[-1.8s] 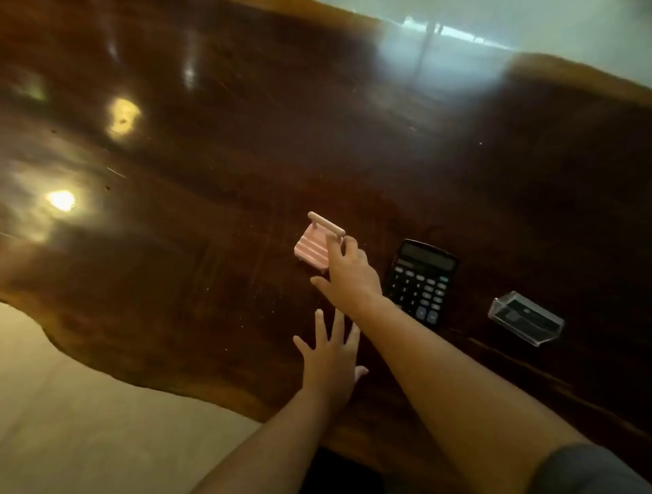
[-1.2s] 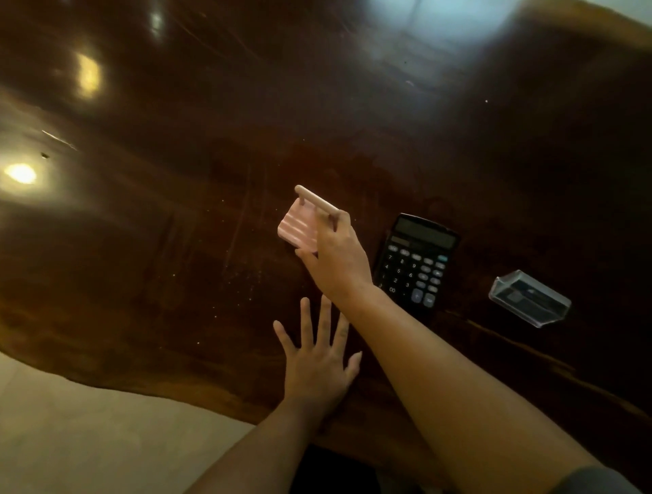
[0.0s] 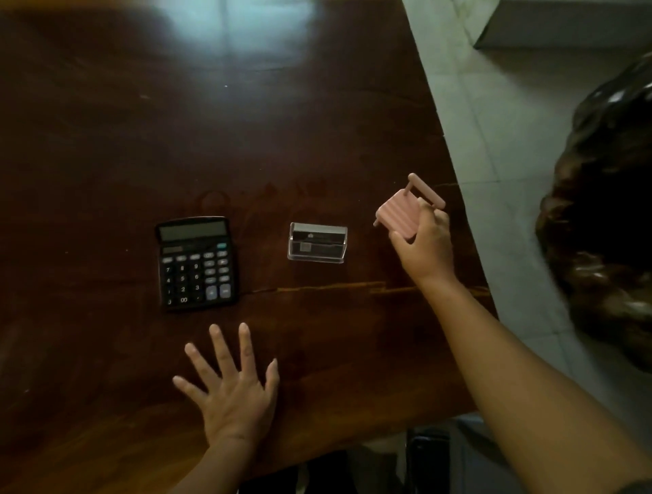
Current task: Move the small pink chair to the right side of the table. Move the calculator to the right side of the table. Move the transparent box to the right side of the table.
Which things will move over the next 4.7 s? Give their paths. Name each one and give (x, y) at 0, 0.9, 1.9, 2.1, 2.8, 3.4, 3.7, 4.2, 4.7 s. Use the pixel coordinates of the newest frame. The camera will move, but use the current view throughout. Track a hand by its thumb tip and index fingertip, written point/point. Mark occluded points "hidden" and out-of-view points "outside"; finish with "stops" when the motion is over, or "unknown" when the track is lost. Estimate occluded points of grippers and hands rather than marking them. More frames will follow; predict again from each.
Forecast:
black calculator: (196, 264) (196, 264) (239, 278) (299, 300) (412, 295) stops
transparent plastic box: (317, 242) (317, 242) (317, 242) (317, 242) (317, 242) (317, 242) (317, 242) (322, 251) (428, 319)
right hand: (393, 231)/(419, 199) (225, 267)/(233, 224) (259, 238)/(250, 237) (324, 264)/(316, 258) (446, 277)/(441, 273) (388, 245)/(389, 229) (327, 250)/(334, 215) (333, 258)/(335, 231) (435, 333)/(448, 305)

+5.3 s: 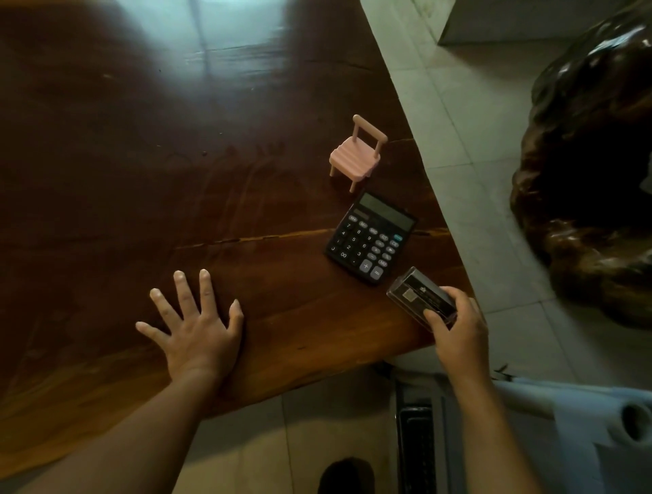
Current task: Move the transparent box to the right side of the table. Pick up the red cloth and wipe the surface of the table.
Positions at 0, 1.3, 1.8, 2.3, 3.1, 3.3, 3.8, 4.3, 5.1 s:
left hand: (235, 302)/(201, 275) (164, 302)/(139, 245) (120, 347)/(87, 342) outside outside outside outside outside outside
right hand: (428, 313)/(441, 289) (226, 309)/(255, 268) (358, 427)/(417, 332) outside outside outside outside outside (13, 315)/outside

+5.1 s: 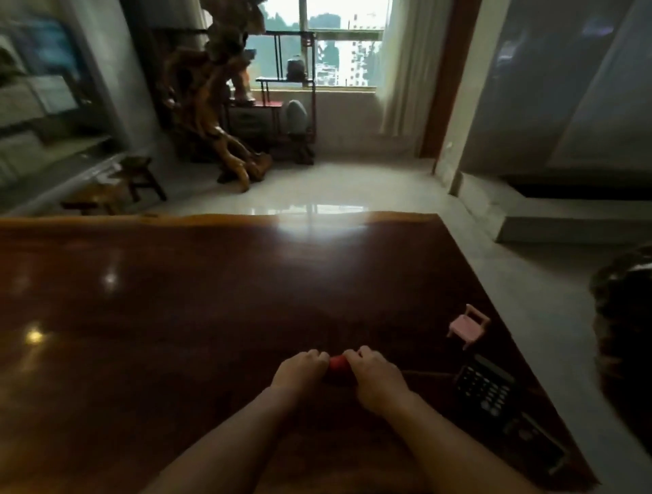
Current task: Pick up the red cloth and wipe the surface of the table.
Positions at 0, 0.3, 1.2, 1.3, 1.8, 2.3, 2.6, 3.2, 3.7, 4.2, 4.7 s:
red cloth: (338, 364) (271, 355) (256, 305) (251, 310) (224, 388) (203, 489) (210, 463) (263, 319) (288, 351) (258, 475) (256, 485)
left hand: (322, 376)/(326, 361) (252, 365)/(261, 345) (243, 313)/(249, 294) (238, 318)/(246, 298) (212, 404)/(219, 372) outside outside/(197, 476) (255, 325)/(260, 306) (277, 356)/(285, 335) (246, 488)/(259, 447) outside/(255, 482)
right hand: (358, 379)/(344, 350) (286, 361)/(274, 338) (266, 308)/(259, 294) (262, 311)/(254, 298) (232, 397)/(222, 371) outside/(189, 487) (216, 469)/(204, 435) (280, 321)/(268, 309) (301, 358)/(292, 340) (262, 488)/(258, 446) outside/(248, 476)

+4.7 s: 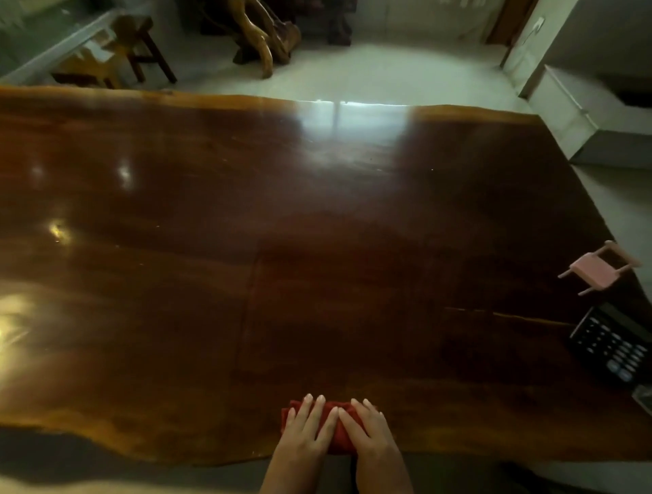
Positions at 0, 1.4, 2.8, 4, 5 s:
red cloth: (335, 426) (429, 326) (473, 225) (507, 397) (531, 272)
left hand: (325, 490)/(337, 426) (413, 338)/(426, 308) (444, 232)/(454, 213) (495, 427)/(499, 383) (505, 280)/(516, 258)
right hand: (339, 475)/(330, 420) (444, 342)/(433, 314) (476, 235)/(460, 220) (515, 406)/(501, 370) (532, 285)/(523, 265)

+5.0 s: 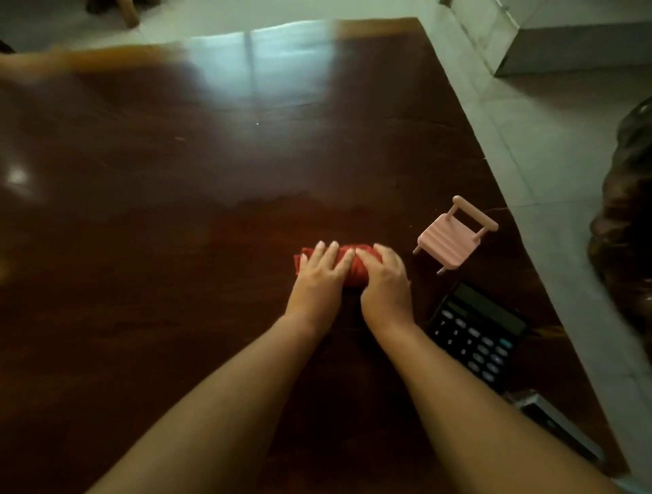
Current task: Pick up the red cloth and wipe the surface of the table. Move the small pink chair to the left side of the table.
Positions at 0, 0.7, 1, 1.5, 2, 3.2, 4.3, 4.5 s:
red cloth: (352, 265) (183, 475) outside outside outside outside stops
left hand: (337, 276)/(349, 241) outside/(167, 455) outside outside outside unknown
right hand: (373, 275)/(362, 248) outside/(187, 466) outside outside outside unknown

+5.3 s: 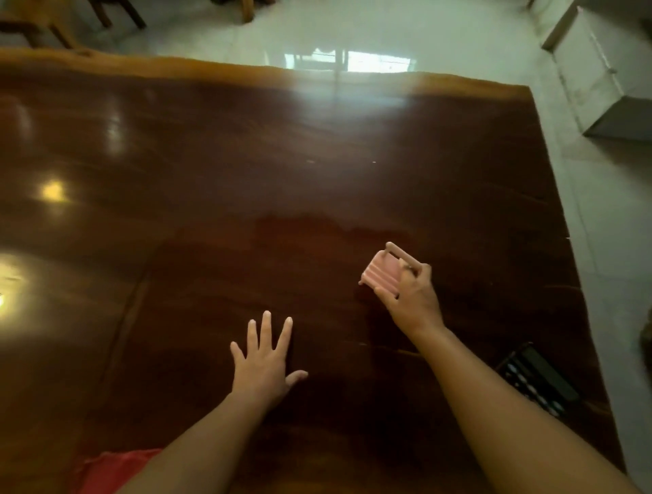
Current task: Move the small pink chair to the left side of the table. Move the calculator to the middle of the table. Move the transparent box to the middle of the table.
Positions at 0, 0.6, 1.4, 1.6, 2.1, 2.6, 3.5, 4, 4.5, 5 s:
small pink chair: (387, 271) (218, 260) (202, 254) stops
black calculator: (538, 381) (538, 381) (538, 381) (538, 381) (538, 381) (526, 389) (345, 307) (307, 277) stops
left hand: (308, 369)/(287, 315) (272, 368)/(260, 329) (271, 365)/(260, 327) (292, 369)/(283, 328) (425, 409)/(410, 363) (420, 406)/(403, 363) (320, 392)/(312, 353) (318, 399)/(309, 356) (317, 397)/(309, 355) (351, 407)/(347, 367)
right hand: (378, 287)/(401, 265) (207, 276)/(216, 248) (274, 309)/(282, 289) (349, 335)/(359, 313) (547, 376)/(562, 360) (559, 369)/(551, 368) (364, 274)/(356, 276) (318, 244)/(313, 248) (365, 271)/(370, 259) (525, 404)/(532, 382)

